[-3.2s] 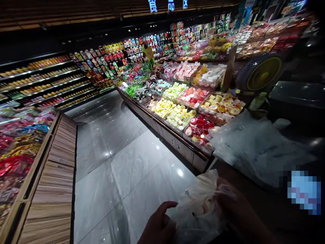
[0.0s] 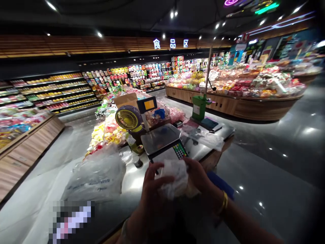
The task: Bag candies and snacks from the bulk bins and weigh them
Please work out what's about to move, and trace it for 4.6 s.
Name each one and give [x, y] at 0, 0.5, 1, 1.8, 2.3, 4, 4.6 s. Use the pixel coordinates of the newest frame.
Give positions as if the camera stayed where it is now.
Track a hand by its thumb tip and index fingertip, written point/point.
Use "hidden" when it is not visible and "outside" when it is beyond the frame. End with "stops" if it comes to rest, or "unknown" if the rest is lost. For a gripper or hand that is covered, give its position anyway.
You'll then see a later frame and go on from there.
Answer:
clear plastic bag of orange and white snacks: [175, 178] [163, 127] [167, 132] [169, 131] [168, 131] [169, 130] [174, 122]
left hand: [174, 188]/[173, 182] [159, 133]/[163, 126] [169, 143]/[168, 135] [173, 148]/[169, 136] [172, 148]/[169, 136] [171, 142]/[170, 134] [179, 134]/[177, 127]
right hand: [183, 171]/[179, 168] [164, 123]/[161, 123] [172, 129]/[167, 125] [180, 153]/[185, 143] [184, 153]/[188, 142] unknown

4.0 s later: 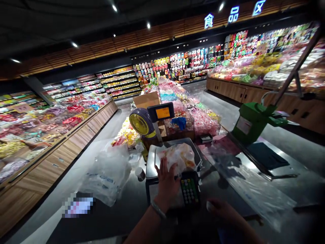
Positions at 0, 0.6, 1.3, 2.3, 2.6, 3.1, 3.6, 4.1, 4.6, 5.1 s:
clear plastic bag of orange and white snacks: [178, 158] [183, 156] [182, 154] [173, 154] [176, 155] [174, 153] [176, 189] hidden hidden hidden
left hand: [176, 177]/[177, 165] [185, 182]/[182, 172] [172, 162]/[176, 160] unknown

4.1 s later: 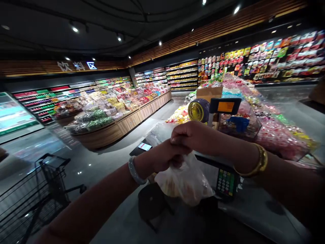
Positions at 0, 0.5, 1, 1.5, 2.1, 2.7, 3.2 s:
clear plastic bag of orange and white snacks: [184, 180] outside outside outside outside outside outside
left hand: [191, 150]/[181, 149] [92, 212]/[96, 221] outside outside/[16, 243] outside outside outside
right hand: [175, 141]/[175, 147] [107, 202]/[105, 205] outside outside outside outside outside

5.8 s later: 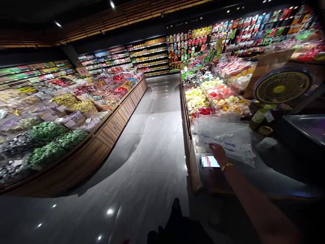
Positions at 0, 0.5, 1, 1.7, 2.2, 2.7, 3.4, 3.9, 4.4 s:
clear plastic bag with blue print: hidden [219, 132] [170, 110] [172, 106] [180, 100] [183, 97] [182, 90] [183, 90] [186, 88]
right hand: [209, 145]/[208, 145] [213, 125]/[212, 126] [160, 122]/[157, 121] [183, 103]/[181, 106] [184, 96]/[181, 98] [193, 100]/[191, 103] [188, 91]/[187, 91] unknown

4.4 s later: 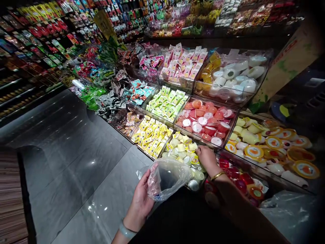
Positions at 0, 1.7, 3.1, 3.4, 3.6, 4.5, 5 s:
clear plastic bag with blue print: [167, 178] [219, 199] [240, 200] [238, 196] [238, 195] [234, 189] [232, 189]
red jelly cup: hidden [249, 180] [238, 207] [231, 196] [232, 200] [232, 189] [228, 188]
left hand: [152, 170]/[156, 165] [206, 186]/[209, 187] [211, 184]/[225, 195] [214, 184]/[221, 192] [215, 183]/[221, 193] [215, 177]/[225, 184] [213, 177]/[222, 183]
right hand: [197, 149]/[197, 147] [258, 182]/[252, 179] unknown

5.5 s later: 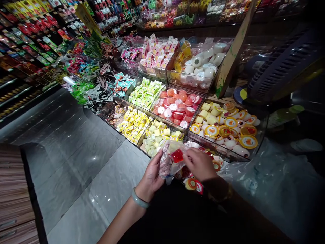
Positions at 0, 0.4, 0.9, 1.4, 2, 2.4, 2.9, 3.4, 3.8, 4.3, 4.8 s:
clear plastic bag with blue print: [172, 159] [172, 161] [175, 160] [175, 158] [170, 157] [166, 160] [167, 157] [175, 158] [182, 166] [176, 163] [179, 163]
red jelly cup: [171, 158] [171, 160] [173, 160] [172, 162] [170, 159] [163, 159] [165, 157] [173, 158] hidden hidden hidden
yellow jelly cup: hidden hidden hidden hidden hidden hidden hidden [197, 163] [211, 158] [176, 159] hidden
left hand: [163, 151]/[166, 156] [162, 152]/[163, 160] [162, 152]/[165, 161] [159, 149]/[164, 155] [157, 148]/[163, 151] [151, 149]/[157, 153] [151, 149]/[155, 153] [157, 149]/[162, 155] [166, 155]/[170, 163] [164, 154]/[169, 158] [163, 154]/[170, 154]
right hand: [185, 154]/[185, 160] [185, 154]/[183, 155] [214, 158]/[212, 157] [217, 155]/[217, 158] [177, 155]/[174, 154] [185, 169]/[186, 171] [179, 169]/[180, 169] [203, 162]/[203, 164] [218, 162]/[217, 160] [187, 161]/[184, 159] [193, 197]/[185, 183]

